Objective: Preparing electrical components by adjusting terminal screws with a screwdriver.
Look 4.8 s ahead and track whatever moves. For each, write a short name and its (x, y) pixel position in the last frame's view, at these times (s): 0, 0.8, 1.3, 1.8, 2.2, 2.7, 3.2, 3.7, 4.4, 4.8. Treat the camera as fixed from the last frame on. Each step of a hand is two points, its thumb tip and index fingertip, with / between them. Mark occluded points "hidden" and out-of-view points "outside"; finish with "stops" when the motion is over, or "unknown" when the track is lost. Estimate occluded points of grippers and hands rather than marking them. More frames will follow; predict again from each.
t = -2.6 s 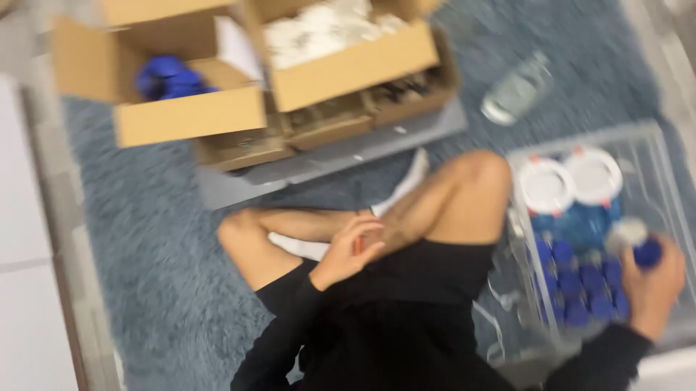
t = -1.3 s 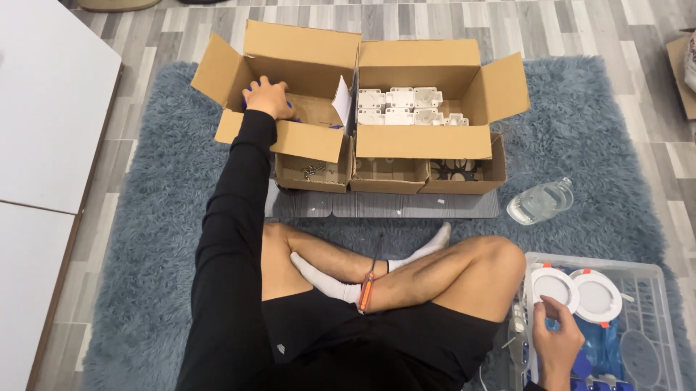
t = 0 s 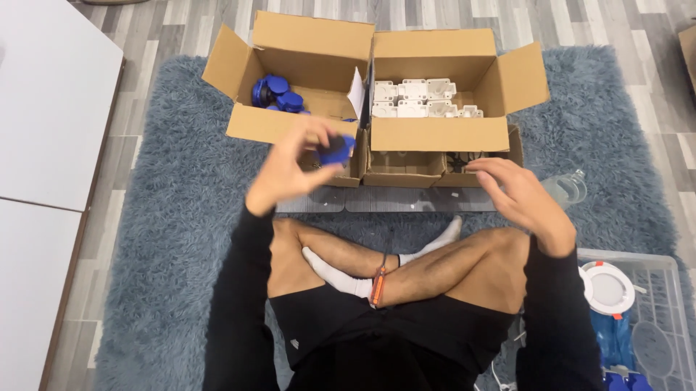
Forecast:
blue socket insert with flip lid: (335, 150) (385, 220) (386, 219) (387, 216) (388, 214) (388, 207) stops
black rubber gasket: hidden hidden (463, 166) (478, 174) (446, 210) (419, 233) (409, 240) (407, 244) (408, 247) (410, 242)
left hand: (342, 169)/(325, 147) (394, 230)/(393, 214) (396, 228)/(395, 211) (392, 227)/(393, 212) (396, 222)/(396, 204) (402, 239)/(403, 216) (405, 256)/(406, 242) (399, 243)/(403, 244) (398, 248)/(399, 244) (405, 251)/(404, 238)
right hand: (483, 171)/(470, 171) (448, 167)/(462, 175) (467, 174)/(467, 165) (498, 180)/(492, 167) (462, 211)/(455, 204) (434, 227)/(427, 222) (421, 236)/(413, 230) (412, 250)/(408, 242) (416, 249)/(414, 244) (424, 242)/(423, 233)

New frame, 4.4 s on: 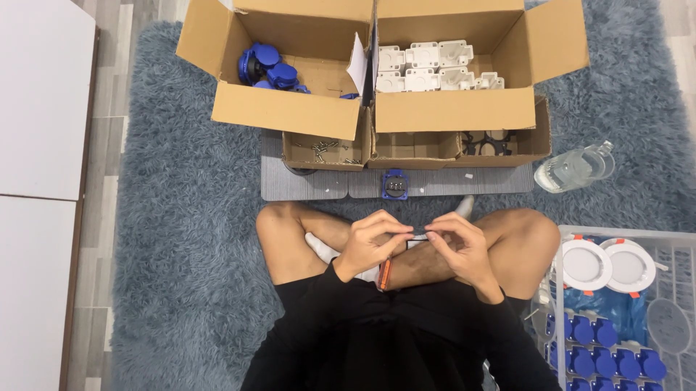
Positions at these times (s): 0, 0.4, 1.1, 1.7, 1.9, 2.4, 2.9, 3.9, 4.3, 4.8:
blue socket insert with flip lid: (395, 185) (395, 185) (395, 185) (395, 185) (395, 185) (398, 179) (398, 176) (397, 176) (397, 175) (399, 203)
black rubber gasket: (419, 234) (421, 228) (414, 221) (398, 177) (398, 175) (398, 175) (397, 177) (394, 177) (395, 177) (398, 207)
left hand: (408, 235)/(410, 231) (416, 240)/(415, 227) (396, 225)/(405, 226) (387, 177)/(392, 177) (387, 178)/(391, 178) (390, 182)/(393, 182) (388, 188)/(388, 189) (394, 192)/(380, 165) (396, 194)/(384, 166) (394, 221)/(393, 198)
right hand: (428, 235)/(425, 229) (436, 225)/(434, 216) (418, 237)/(422, 221) (407, 181)/(407, 179) (408, 179)/(406, 177) (407, 180)/(407, 180) (409, 185)/(407, 185) (405, 187)/(402, 187) (410, 183)/(410, 178) (409, 199)/(409, 198)

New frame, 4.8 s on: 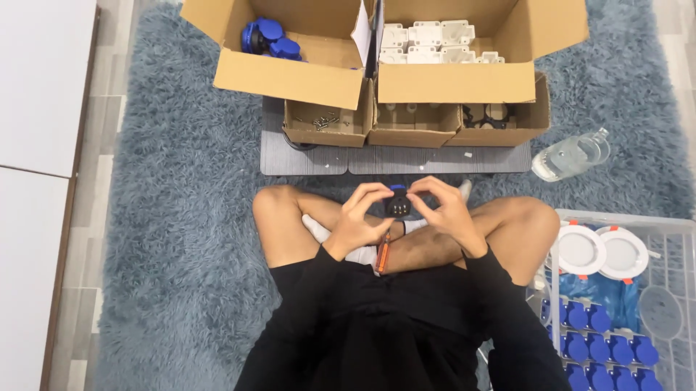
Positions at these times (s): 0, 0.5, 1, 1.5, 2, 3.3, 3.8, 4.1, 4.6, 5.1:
blue socket insert with flip lid: (398, 202) (395, 215) (382, 211) (385, 207) (387, 207) (397, 237) (399, 237) (397, 237) (367, 223) (365, 225)
black rubber gasket: (398, 203) (395, 215) (382, 213) (384, 207) (386, 208) hidden hidden hidden hidden hidden
white socket housing: (457, 33) (457, 33) (457, 33) (457, 33) (462, 20) (409, 244) (413, 243) (410, 242) (377, 224) (369, 229)
left hand: (394, 217)/(393, 193) (384, 214)/(386, 205) (372, 207)/(380, 188) (373, 207)/(380, 186) (375, 212)/(381, 189) (408, 257)/(403, 227) (409, 255)/(408, 226) (410, 262)/(408, 226) (381, 224)/(377, 203) (380, 228)/(373, 211)
right hand: (409, 195)/(409, 194) (407, 208)/(406, 204) (396, 204)/(394, 202) (479, 26)/(475, 14) (494, 37)/(477, 29) (398, 254)/(403, 220) (402, 251)/(407, 219) (402, 251)/(406, 221) (382, 245)/(382, 203) (389, 130)/(399, 131)

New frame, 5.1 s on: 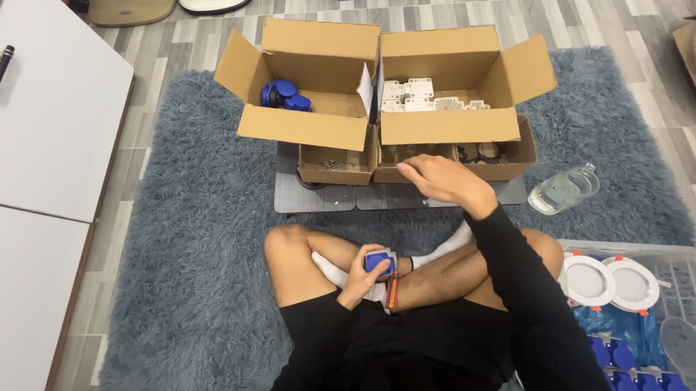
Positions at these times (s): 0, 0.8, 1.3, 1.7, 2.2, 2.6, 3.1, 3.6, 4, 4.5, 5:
blue socket insert with flip lid: (377, 262) (377, 261) (378, 262) (377, 261) (379, 260) (380, 261) (377, 259) (379, 261) (381, 263) (399, 279) (398, 271)
white socket housing: (384, 261) (386, 261) (386, 260) (385, 260) (387, 260) (385, 260) (384, 257) (385, 258) (382, 253) (398, 266) (399, 261)
small white threaded plug: hidden hidden hidden hidden (418, 231) (402, 260) (400, 259) (401, 260) (400, 260) (406, 262) (413, 264)
left hand: (393, 263)/(385, 247) (396, 265)/(387, 250) (395, 266)/(388, 248) (395, 266)/(388, 248) (395, 263)/(389, 248) (394, 264)/(388, 248) (391, 260)/(386, 246) (395, 265)/(388, 248) (400, 272)/(387, 246) (413, 291)/(400, 257) (413, 292)/(404, 255)
right hand: (401, 164)/(408, 168) (381, 154)/(390, 162) (389, 149)/(402, 158) (401, 154)/(402, 161) (415, 237)/(411, 229) (399, 268)/(400, 255) (403, 265)/(398, 257) (402, 266)/(398, 260) (396, 261)/(395, 257) (407, 249)/(399, 275) (422, 308)/(422, 313)

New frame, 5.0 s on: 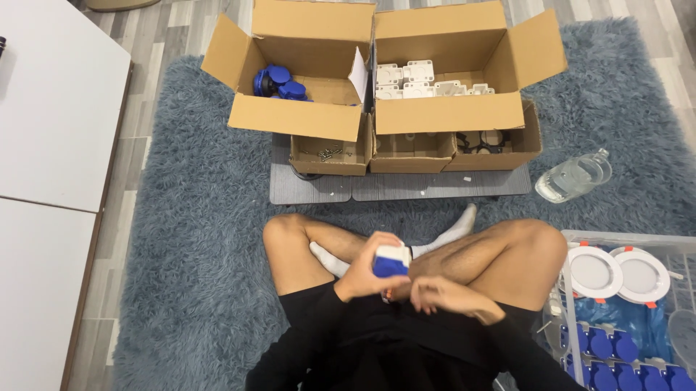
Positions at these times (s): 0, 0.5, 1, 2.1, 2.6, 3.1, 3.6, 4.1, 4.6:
blue socket insert with flip lid: (389, 266) (392, 216) (397, 185) (393, 180) stops
white socket housing: (393, 254) (395, 217) (396, 196) (391, 190) stops
small white threaded plug: (409, 255) (411, 212) hidden hidden hidden hidden hidden hidden hidden
orange-handled screwdriver: (388, 293) (388, 293) (389, 283) (435, 176) (369, 147) (397, 150) (427, 163) (433, 164) (437, 170)
small metal screw: hidden hidden hidden hidden hidden (331, 149) (341, 162) (343, 162) (346, 169)
left hand: (408, 284)/(400, 247) (401, 231)/(392, 199) (406, 204)/(390, 170) (386, 237)/(379, 222) (386, 238)/(380, 225) (365, 214)/(355, 201) (343, 166)/(342, 149) (341, 166)/(342, 158) (344, 172)/(343, 166)
right hand: (418, 298)/(418, 304) outside (391, 297)/(379, 274) (463, 189)/(494, 176) (377, 151)/(388, 132) (423, 149)/(443, 135) (470, 162)/(490, 150) (480, 165)/(498, 152) (489, 170)/(506, 156)

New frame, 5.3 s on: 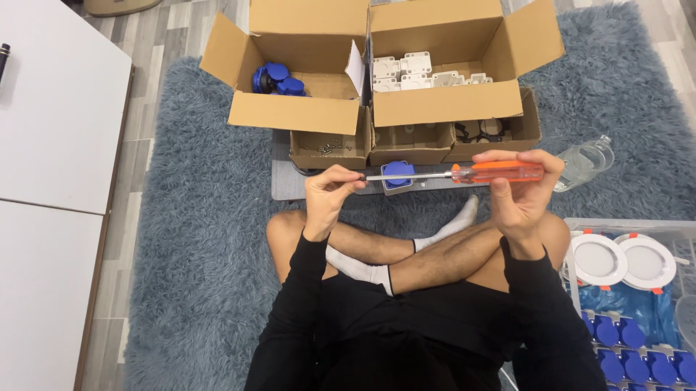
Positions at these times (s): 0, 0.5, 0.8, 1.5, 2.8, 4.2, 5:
blue socket insert with flip lid: (398, 173) (398, 173) (398, 173) (400, 183) stops
white socket housing: (397, 184) (397, 184) (397, 184) (398, 192) stops
orange-handled screwdriver: (455, 174) (468, 173) (470, 169) (466, 147) (425, 135) stops
small metal screw: (362, 178) (373, 192) (373, 197) (408, 172) hidden hidden hidden
left hand: (365, 184)/(359, 176) (379, 200)/(372, 193) (389, 208)/(381, 188) (411, 203)/(394, 176) (400, 199)/(395, 185) stops
right hand: (500, 177)/(525, 159) (501, 168)/(533, 138) (505, 163)/(554, 123) (482, 138)/(519, 111) (414, 135)/(414, 96) (403, 134)/(419, 95) (402, 137)/(418, 101)

